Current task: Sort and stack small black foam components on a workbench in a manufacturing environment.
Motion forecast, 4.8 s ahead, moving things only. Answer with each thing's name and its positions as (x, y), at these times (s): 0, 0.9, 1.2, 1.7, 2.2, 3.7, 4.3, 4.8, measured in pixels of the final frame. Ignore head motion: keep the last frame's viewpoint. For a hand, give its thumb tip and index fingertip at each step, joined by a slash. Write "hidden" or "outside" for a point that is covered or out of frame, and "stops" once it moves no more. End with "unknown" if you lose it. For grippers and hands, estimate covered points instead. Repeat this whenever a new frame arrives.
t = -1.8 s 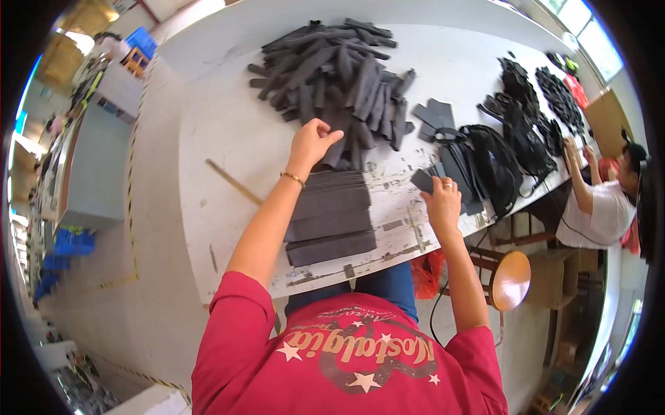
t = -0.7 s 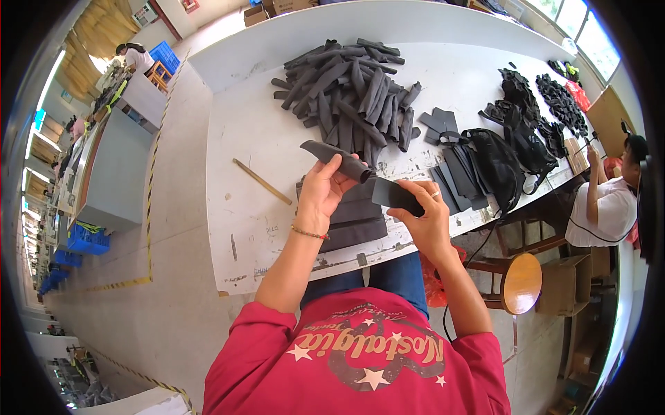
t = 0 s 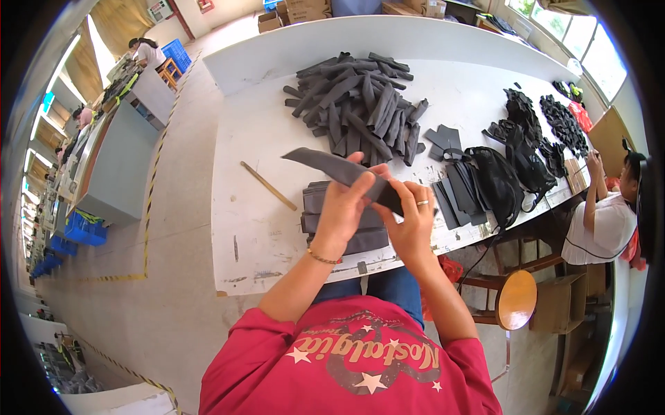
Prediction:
gray fabric sleeve: (335, 169) (334, 181) (335, 180) (333, 181) (324, 178) (358, 241) stops
gray fabric sleeve: hidden hidden hidden hidden hidden (360, 141) (358, 158) (364, 171)
black foam strip: (393, 198) (382, 206) hidden hidden hidden hidden hidden hidden
black foam strip: hidden hidden hidden hidden hidden (442, 205) (419, 203) (409, 203)
left hand: (366, 170)/(368, 162) (347, 166)/(364, 166) (350, 171)/(368, 168) (352, 175)/(370, 171) (325, 166)/(343, 161) (361, 141)/(360, 145) (357, 159)/(364, 156) (367, 171)/(372, 164)
right hand: (383, 205)/(394, 180) (385, 218)/(388, 210) (384, 212)/(387, 206) (379, 210)/(380, 204) (395, 194)/(382, 192) (443, 215)/(444, 212) (414, 217)/(427, 208) (406, 213)/(409, 196)

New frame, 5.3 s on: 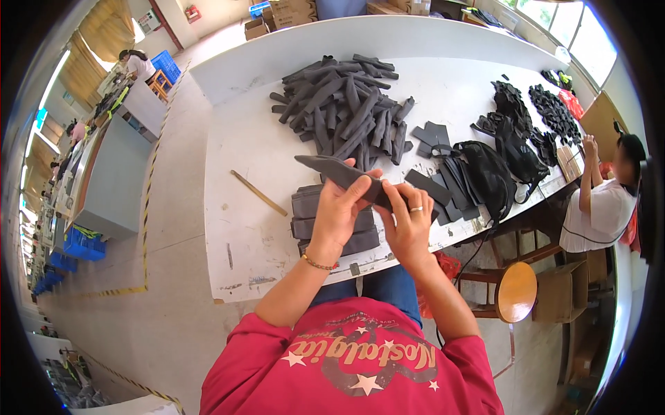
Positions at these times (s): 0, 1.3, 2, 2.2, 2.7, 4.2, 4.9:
gray fabric sleeve: (339, 174) (330, 177) (326, 180) (324, 178) (342, 199) (337, 233) hidden
gray fabric sleeve: hidden hidden hidden hidden hidden (347, 144) (324, 172)
black foam strip: hidden hidden hidden hidden hidden (421, 189) (384, 218)
left hand: (364, 176)/(362, 167) (341, 167)/(356, 161) (334, 170)/(351, 163) (330, 166)/(347, 157) (312, 183)/(322, 176) (346, 152)/(342, 149) (332, 164)/(336, 168)

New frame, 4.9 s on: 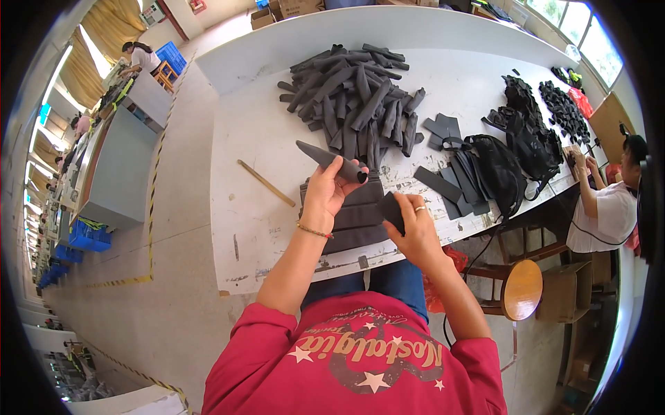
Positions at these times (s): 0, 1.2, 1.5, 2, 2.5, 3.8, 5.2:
gray fabric sleeve: (332, 163) (327, 167) (319, 169) (327, 175) (327, 176) (346, 191) (343, 237)
black foam strip: (394, 212) (405, 190) (384, 200) (378, 203) hidden hidden hidden
left hand: (341, 156)/(345, 159) (363, 168)/(351, 147) (359, 169)/(375, 166) (365, 177)/(384, 174) (340, 166)/(358, 156) (323, 182)/(331, 175) (322, 229)/(316, 223)
right hand: (389, 223)/(402, 193) (387, 196)/(390, 182) (390, 216)/(394, 196) (378, 213)/(381, 202) (380, 211)/(384, 207) (386, 198)/(391, 195) (376, 228)/(385, 230)

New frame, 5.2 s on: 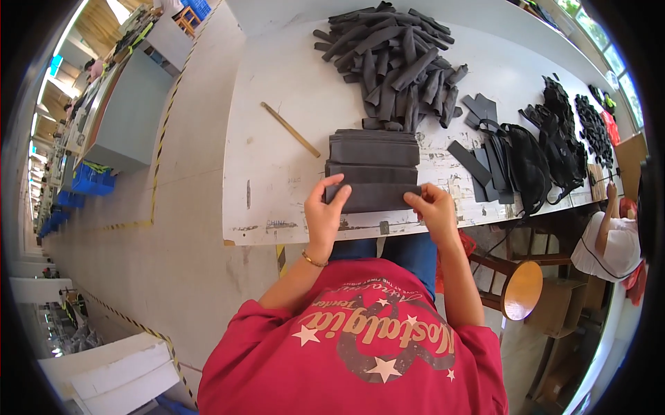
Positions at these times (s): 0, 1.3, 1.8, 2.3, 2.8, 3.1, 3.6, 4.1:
gray fabric sleeve: (372, 197) (387, 199) stops
gray fabric sleeve: hidden (373, 90) (366, 86) (383, 111) (390, 120) (394, 123) (393, 124) (389, 114)
black foam strip: hidden (456, 167) (451, 153) (434, 164) (443, 160) (445, 160) (446, 160) (453, 161)
left hand: (348, 186)/(342, 178) (374, 89)/(371, 90) (369, 80)/(376, 85) (389, 106)/(391, 104) (394, 113)/(402, 116) (395, 114)/(405, 117) (393, 113)/(406, 120) (400, 115)/(405, 111)
right hand: (406, 194)/(413, 198) (462, 179)/(462, 177) (444, 164)/(457, 160) (428, 174)/(434, 154) (439, 169)/(442, 154) (438, 168)/(442, 154) (441, 167)/(445, 151) (442, 165)/(448, 148)

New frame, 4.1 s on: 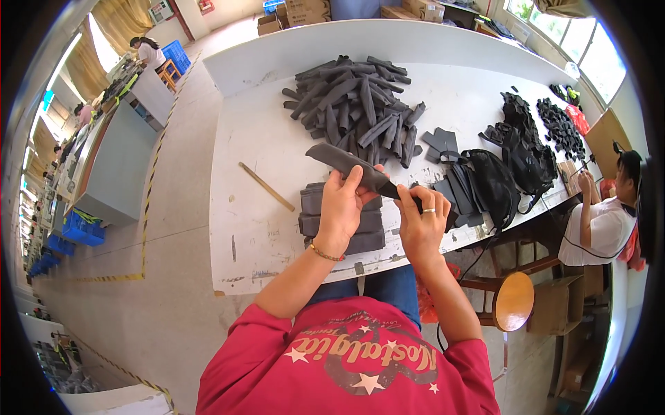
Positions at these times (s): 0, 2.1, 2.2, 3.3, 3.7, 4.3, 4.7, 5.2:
gray fabric sleeve: (347, 166) (333, 178) (333, 176) (343, 177) (364, 186) (347, 187) (348, 224) (343, 219)
black foam strip: (407, 198) (378, 207) (379, 205) hidden hidden hidden hidden hidden
left hand: (356, 165)/(361, 161) (367, 176)/(389, 178) (367, 175)/(388, 176) (343, 161)/(365, 151) (335, 161)/(351, 151) (350, 176)/(368, 177) (364, 216)/(376, 222) (354, 218)/(363, 226)
right hand: (399, 203)/(401, 187) (379, 218)/(384, 205) (380, 220)/(385, 206) (386, 198)/(394, 206) (403, 198)/(403, 199) (411, 194)/(410, 186) (386, 202)/(396, 199) (434, 156)/(432, 151)

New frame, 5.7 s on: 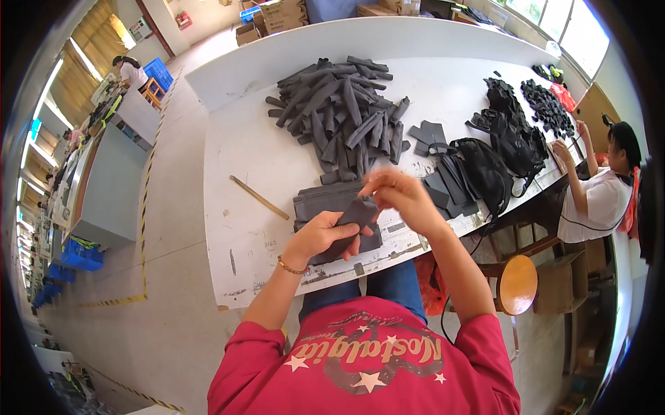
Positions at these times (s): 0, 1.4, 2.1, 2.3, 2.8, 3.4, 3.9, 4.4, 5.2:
gray fabric sleeve: (346, 227) (339, 229) (333, 200) (331, 197) (329, 196) (325, 198) (336, 209) (341, 226) (338, 243)
left hand: (358, 227)/(368, 232) (351, 228)/(358, 234) (331, 186)/(344, 180) (327, 179)/(340, 180) (326, 182)/(341, 187) (317, 182)/(332, 173) (304, 194)/(310, 189) (309, 218)/(306, 216) (344, 171)/(336, 174)
right hand: (380, 187)/(369, 184) (405, 178)/(409, 176) (359, 239)/(374, 226) (347, 245)/(359, 228) (359, 231)/(362, 226) (364, 209)/(360, 208) (373, 217)/(376, 213) (372, 219)/(374, 217) (422, 207)/(422, 199)

